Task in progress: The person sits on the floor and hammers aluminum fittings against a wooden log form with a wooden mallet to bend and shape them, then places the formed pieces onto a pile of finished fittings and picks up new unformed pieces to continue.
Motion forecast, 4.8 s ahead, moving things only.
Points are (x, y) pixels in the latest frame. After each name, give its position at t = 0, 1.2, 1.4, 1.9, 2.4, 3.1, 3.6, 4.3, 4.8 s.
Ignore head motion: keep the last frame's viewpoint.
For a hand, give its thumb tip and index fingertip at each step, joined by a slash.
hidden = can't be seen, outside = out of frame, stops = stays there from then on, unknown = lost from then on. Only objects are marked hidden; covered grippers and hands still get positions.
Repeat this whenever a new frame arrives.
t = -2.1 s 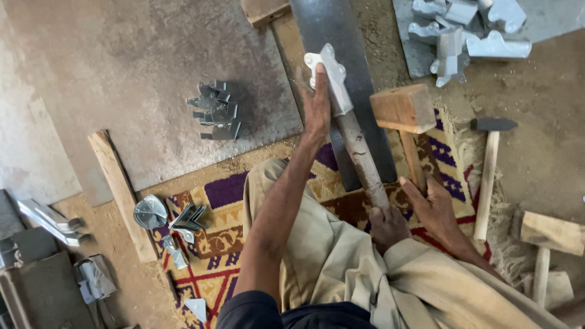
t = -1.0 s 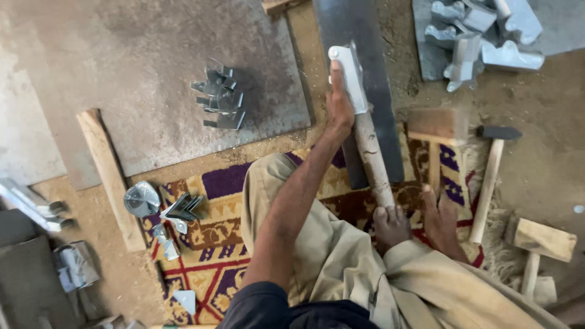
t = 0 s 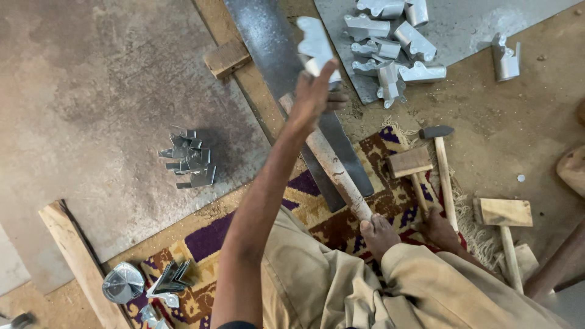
wooden mallet: (410, 166) (417, 166) (417, 165) (420, 163) (417, 163) (416, 166) (383, 134) (392, 84) (439, 96)
aluminum fitting: (316, 48) (349, 47) stops
aluminum fitting: (198, 178) (203, 180) (221, 189) (230, 189) (217, 191) (312, 132) (309, 142) (315, 143) (313, 144)
left hand: (332, 61)/(330, 70) (222, 185)/(194, 178) (228, 185)/(211, 192) (230, 170)/(206, 176) (234, 181)/(220, 178) (281, 113)/(303, 111) (273, 116)/(298, 130) (273, 115)/(291, 125) (270, 115)/(290, 126)
right hand: (421, 227)/(426, 220) (410, 228)/(429, 224) (419, 228)/(437, 225) (418, 226)/(435, 220) (419, 227)/(435, 225) (415, 216)/(424, 226) (396, 187)/(402, 199) (390, 162)/(385, 173) (410, 176)/(396, 173)

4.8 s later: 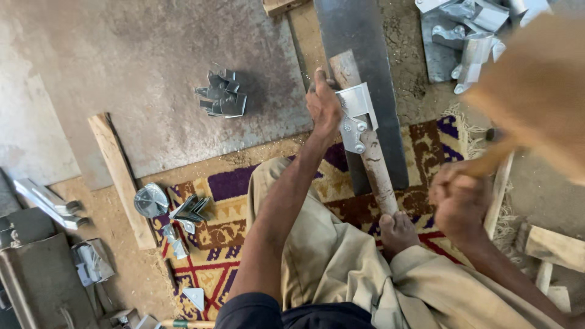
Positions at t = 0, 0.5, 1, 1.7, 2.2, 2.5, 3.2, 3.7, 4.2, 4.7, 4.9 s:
wooden mallet: (535, 96) (389, 83) (427, 62) (426, 71) (423, 74) (424, 65) (390, 87) (418, 96) (437, 150) (424, 157) (434, 142)
aluminum fitting: (356, 115) (348, 117) (359, 116) (356, 113) (360, 115) (359, 112) (357, 116) (357, 102) (354, 111) (277, 52) (331, 100)
left hand: (317, 71)/(336, 87) (315, 67)/(332, 84) (316, 66)/(326, 80) (314, 68)/(345, 75) (323, 81)/(336, 87) (322, 76)/(331, 85) (310, 64)/(337, 71) (322, 55)/(367, 57) (338, 104)/(345, 80) (286, 62)/(253, 37) (312, 79)/(320, 88)
right hand: (456, 183)/(440, 173) (407, 158)/(409, 160) (425, 155)/(415, 167) (423, 152)/(419, 167) (422, 162)/(416, 157) (428, 156)/(417, 168) (406, 163)/(407, 170) (415, 163)/(418, 162) (439, 211)/(449, 218) (427, 212)/(436, 210) (435, 201)/(434, 210)

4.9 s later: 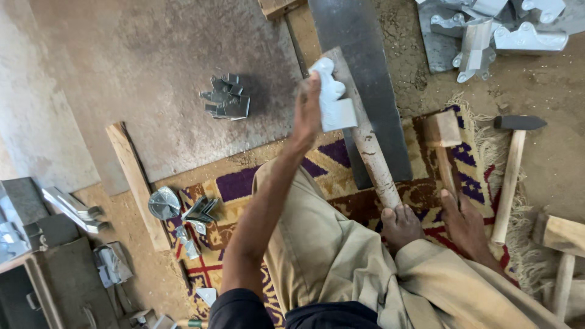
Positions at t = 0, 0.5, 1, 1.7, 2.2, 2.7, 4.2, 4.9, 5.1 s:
wooden mallet: (441, 134) (546, 92) (402, 117) (564, 64) (402, 98) (444, 75) (448, 69) (446, 78) (564, 102)
aluminum fitting: (333, 97) (350, 95) (347, 94) (347, 78) (346, 80) (344, 87) (340, 71) (341, 76) (341, 77)
left hand: (311, 77)/(322, 86) (325, 72)/(335, 78) (331, 79)/(335, 73) (325, 60)/(329, 63) (318, 65)/(334, 68) (319, 65)/(332, 67) (319, 60)/(314, 52) (331, 67)/(362, 82) (327, 69)/(363, 87)
right hand: (446, 194)/(445, 205) (472, 197)/(457, 199) (427, 183)/(428, 190) (495, 185)/(468, 187) (427, 166)/(425, 172) (432, 162)/(425, 178) (433, 163)/(424, 179) (445, 168)/(439, 176) (492, 188)/(468, 180)

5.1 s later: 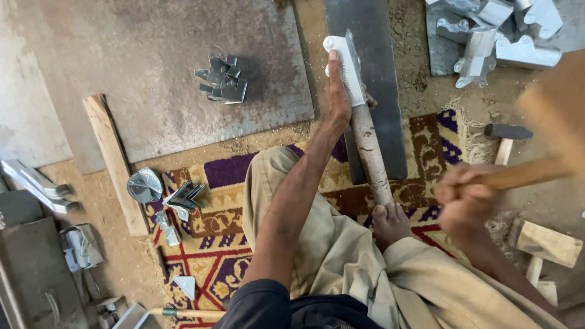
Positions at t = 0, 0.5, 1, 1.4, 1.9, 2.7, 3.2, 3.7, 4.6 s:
wooden mallet: (558, 114) (544, 146) (448, 142) (456, 158) (455, 160) (467, 155) (477, 155) (468, 159) (466, 157)
aluminum fitting: (346, 69) (347, 69) outside outside (501, 4) stops
aluminum fitting: (228, 90) (228, 90) (228, 90) (228, 90) (228, 90) (228, 90) (228, 90) (228, 90) (256, 119)
left hand: (330, 60)/(363, 83) (332, 64)/(355, 73) (326, 1)/(319, 6) outside (424, 49)/outside (382, 75)/(355, 63) (405, 79)/(371, 56) (272, 92)/(241, 68) (262, 104)/(246, 99)
right hand: (483, 191)/(460, 182) (432, 182)/(433, 186) (382, 204)/(385, 200) (370, 211)/(373, 203) (367, 207)/(370, 202) (387, 203)/(392, 194) (423, 219)/(429, 210) (434, 226)/(437, 218) (436, 221)/(441, 222)

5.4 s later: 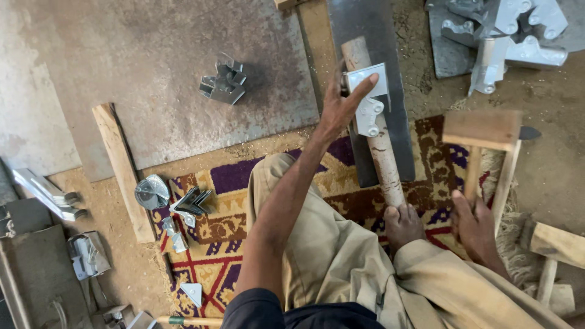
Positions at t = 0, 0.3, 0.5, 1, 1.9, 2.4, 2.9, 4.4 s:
wooden mallet: (481, 134) (447, 91) (528, 54) (397, 92) (421, 67) (451, 71) (424, 87) (423, 63)
aluminum fitting: (368, 96) (361, 112) (365, 111) (363, 115) (369, 107) (370, 106) (369, 108) (363, 99)
left hand: (372, 82)/(342, 58) (325, 64)/(351, 82) (326, 67)/(349, 81) (327, 72)/(346, 88) (329, 65)/(343, 78) (335, 68)/(353, 70) (334, 74)/(346, 80) (331, 54)/(368, 53)
right hand: (457, 196)/(458, 210) (440, 166)/(436, 180) (482, 169)/(457, 177) (426, 153)/(423, 161) (431, 150)/(423, 169) (428, 150)/(429, 156) (415, 160)/(417, 162) (428, 157)/(425, 153)

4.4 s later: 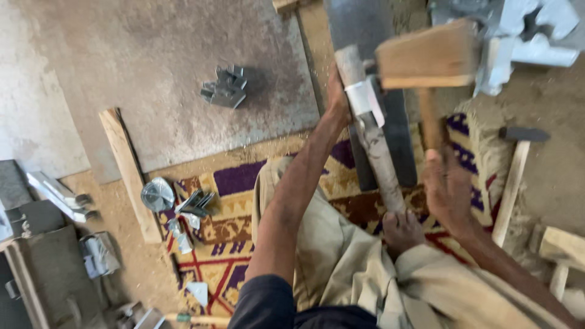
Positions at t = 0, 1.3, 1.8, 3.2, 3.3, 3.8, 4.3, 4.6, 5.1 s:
wooden mallet: (426, 62) (429, 139) (556, 81) (421, 86) (499, 62) (468, 94) (444, 82) (436, 83) (500, 52)
aluminum fitting: (365, 101) (336, 91) (359, 89) (353, 71) (353, 75) (352, 79) (350, 88) (350, 89) (347, 68)
left hand: (332, 54)/(371, 52) (320, 68)/(321, 66) (343, 65)/(338, 55) (338, 67)/(328, 47) (338, 67)/(329, 46) (323, 59)/(338, 59) (327, 65)/(341, 75) (329, 68)/(340, 73) (337, 55)/(317, 42)
right hand: (431, 159)/(429, 155) (435, 197)/(438, 208) (497, 202)/(470, 197) (431, 167)/(428, 176) (456, 168)/(441, 184) (434, 167)/(425, 181) (434, 170)/(427, 179) (430, 169)/(424, 181) (459, 171)/(449, 179)

